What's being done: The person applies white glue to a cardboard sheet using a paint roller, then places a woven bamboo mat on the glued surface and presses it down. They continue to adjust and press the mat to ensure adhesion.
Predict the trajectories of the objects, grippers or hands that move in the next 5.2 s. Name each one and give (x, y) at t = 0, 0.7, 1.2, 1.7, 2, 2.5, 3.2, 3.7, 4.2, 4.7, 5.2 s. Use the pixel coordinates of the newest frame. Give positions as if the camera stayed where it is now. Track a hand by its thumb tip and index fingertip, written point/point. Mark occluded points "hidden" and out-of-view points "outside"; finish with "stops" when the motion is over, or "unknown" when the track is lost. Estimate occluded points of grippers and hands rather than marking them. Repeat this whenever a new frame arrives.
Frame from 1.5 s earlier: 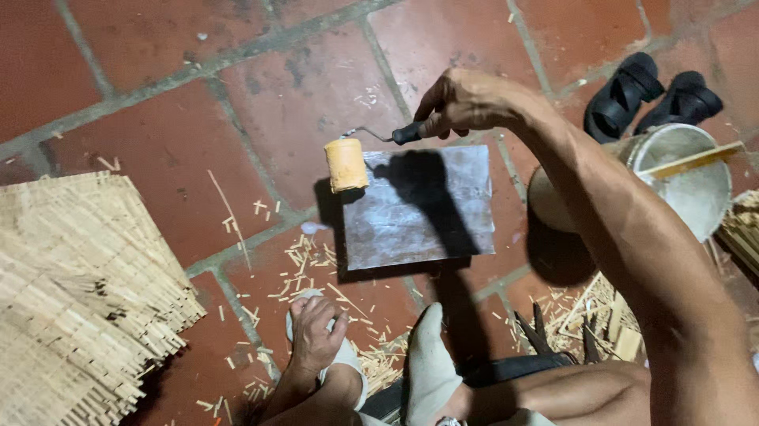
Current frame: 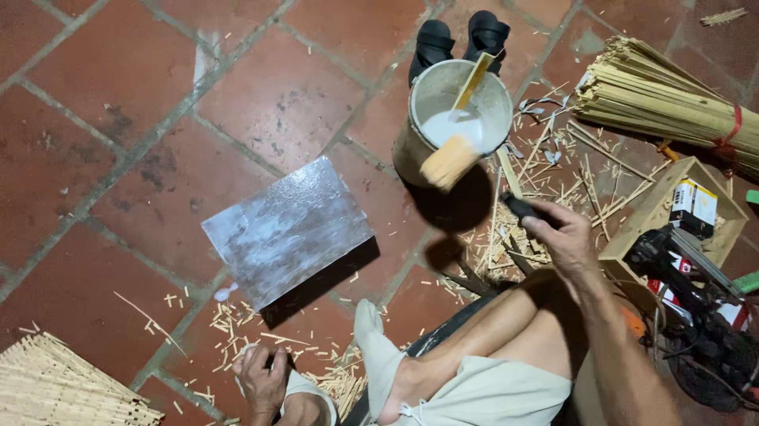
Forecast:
yellow paint roller with black handle: (451, 163) (471, 139) stops
woven bamboo mat: outside outside outside outside outside (70, 400) (262, 312) (281, 255) (280, 247) (287, 245) (299, 241)
left hand: (284, 355)/(281, 352) (256, 410)/(261, 416) outside outside outside outside (197, 381)/(199, 363) (216, 294)/(209, 284) (218, 283)/(211, 276) (225, 282)/(218, 276) (230, 273)/(227, 269)
right hand: (521, 222)/(521, 203) (482, 226)/(492, 208) (219, 399)/(197, 392) outside outside (82, 323)/(50, 328) (329, 265)/(325, 250) (355, 208)/(357, 200) (354, 200)/(357, 192) stops

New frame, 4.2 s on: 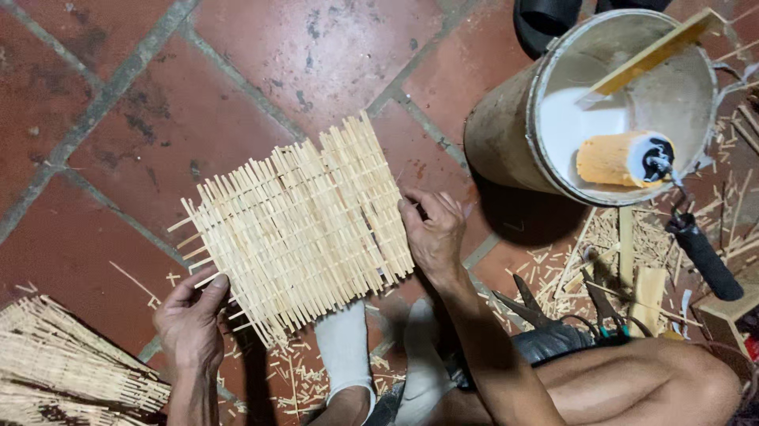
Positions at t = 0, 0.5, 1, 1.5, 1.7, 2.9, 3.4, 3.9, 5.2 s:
woven bamboo mat: (301, 230) (302, 229) (309, 230) (316, 227) (319, 226) (314, 228) (309, 234) stops
left hand: (223, 281)/(216, 268) (231, 281)/(224, 269) (238, 271)/(236, 261) (240, 272)/(235, 260) (244, 274)/(236, 263) (243, 275)/(237, 268) (244, 278)/(239, 269) (240, 284)/(238, 273) (236, 282)/(229, 276)
right hand: (402, 203)/(408, 191) (405, 206)/(411, 195) (406, 204)/(416, 191) (409, 204)/(420, 186) (411, 203)/(420, 187) (412, 200)/(415, 185) (410, 208)/(414, 195) (413, 215)/(415, 204) (363, 255)/(357, 242)

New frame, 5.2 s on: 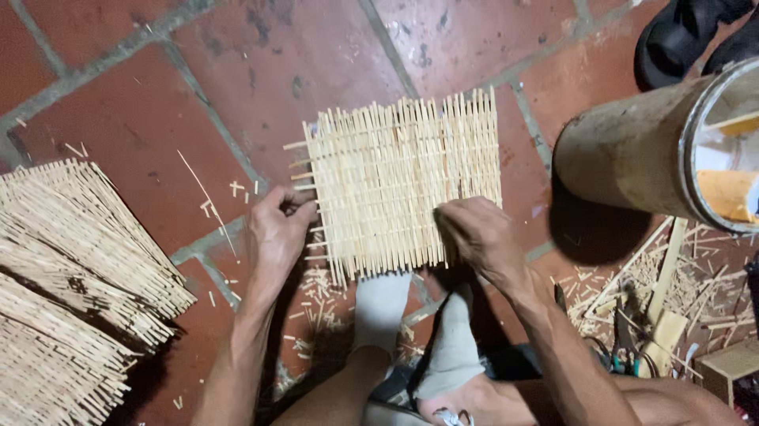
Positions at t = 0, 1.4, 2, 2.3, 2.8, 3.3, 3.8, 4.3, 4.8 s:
left hand: (310, 207)/(302, 200) (314, 209)/(307, 205) (318, 208)/(309, 201) (317, 212)/(307, 206) (309, 215)/(298, 210) (306, 227)/(294, 218) (313, 219)/(302, 212) (316, 207)/(307, 199) (321, 205)/(311, 198)
right hand: (452, 217)/(452, 202) (497, 188)/(501, 178) (496, 188)/(500, 178) (493, 189)/(498, 178) (495, 193)/(500, 182) (497, 200)/(501, 189) (497, 198)/(502, 188) (496, 194)/(500, 187) (496, 192)/(501, 183)

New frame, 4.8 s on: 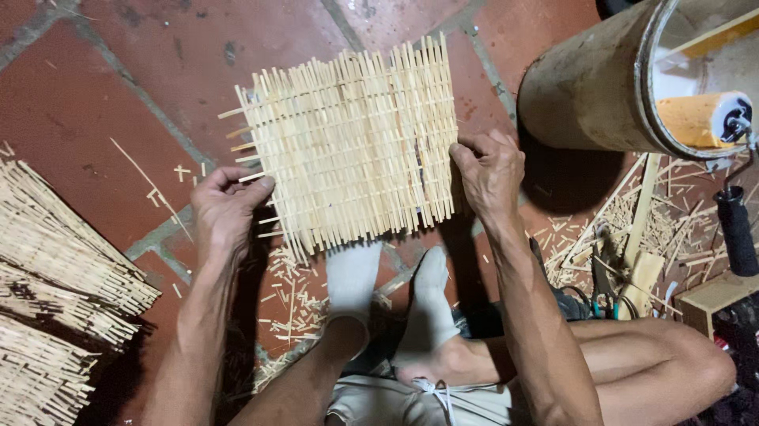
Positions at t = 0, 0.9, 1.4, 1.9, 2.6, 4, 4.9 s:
woven bamboo mat: (351, 146) (359, 152) (350, 148) (347, 130) (357, 138) (359, 149) (352, 144)
left hand: (270, 179)/(259, 174) (305, 183)/(327, 152) (391, 185)/(385, 128) (379, 189)/(375, 139) (379, 189)/(389, 141) (362, 181)/(375, 149) (362, 174)/(374, 156)
right hand: (455, 147)/(461, 137) (454, 149)/(462, 143) (450, 151)/(457, 144) (398, 161)/(394, 155) (582, 239)/(579, 244) (401, 295)/(395, 265) (415, 294)/(409, 274)

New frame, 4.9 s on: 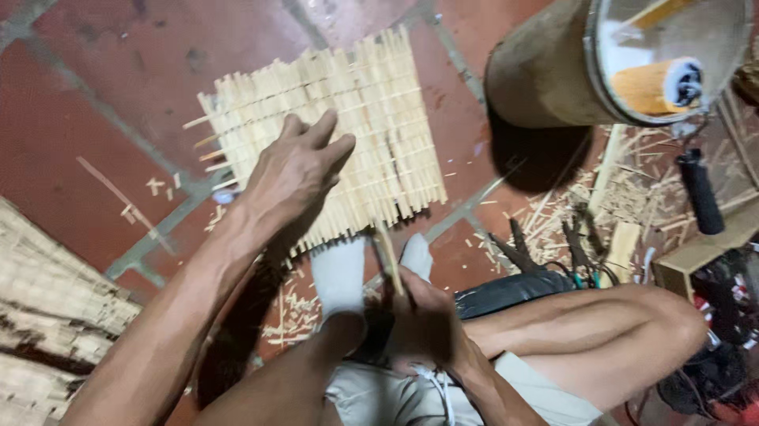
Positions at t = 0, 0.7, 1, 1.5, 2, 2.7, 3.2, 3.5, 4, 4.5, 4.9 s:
woven bamboo mat: (323, 142) (329, 137) (329, 138) (332, 145) (337, 143) (337, 145) (332, 147) (336, 155) stops
thin flat bamboo stick: (389, 257) (432, 239) (431, 238) (352, 261) (345, 256) (309, 255) (453, 131) (330, 30) (286, 14) (279, 25) (334, 4)
left hand: (336, 170)/(347, 152) (357, 193)/(368, 155) (357, 192)/(369, 153) (322, 155)/(320, 156) (321, 157)/(324, 158) (332, 137)/(337, 144) (364, 178)/(353, 131) stops
right hand: (400, 285)/(393, 265) (443, 274)/(438, 246) (439, 270)/(437, 243) (374, 295)/(362, 276) (362, 296)/(354, 273) (359, 294)/(339, 266) (496, 141)/(491, 134) outside outside outside outside

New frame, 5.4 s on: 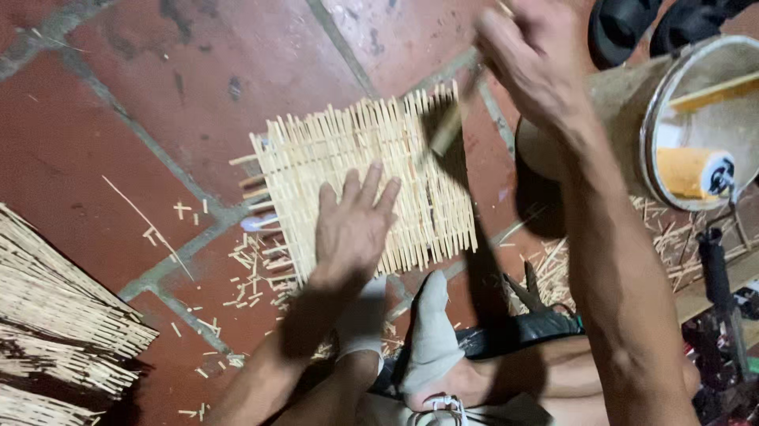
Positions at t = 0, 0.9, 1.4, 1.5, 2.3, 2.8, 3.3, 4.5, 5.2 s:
thin flat bamboo stick: (457, 116) (472, 272) stops
left hand: (396, 206)/(393, 174) (358, 213)/(366, 191) (273, 223)/(257, 214) (275, 229)/(267, 220) (292, 227)/(288, 224) (286, 227)/(284, 222) (378, 233)/(368, 193) (421, 225)/(416, 189) (422, 224)/(411, 194)
right hand: (489, 33)/(485, 55) (442, 203)/(465, 172) (448, 208)/(472, 179) (449, 209)/(474, 181) (448, 205)/(471, 177) (446, 202)/(467, 174) (441, 199)/(464, 175) (413, 119)/(410, 108) (406, 105)/(404, 103)

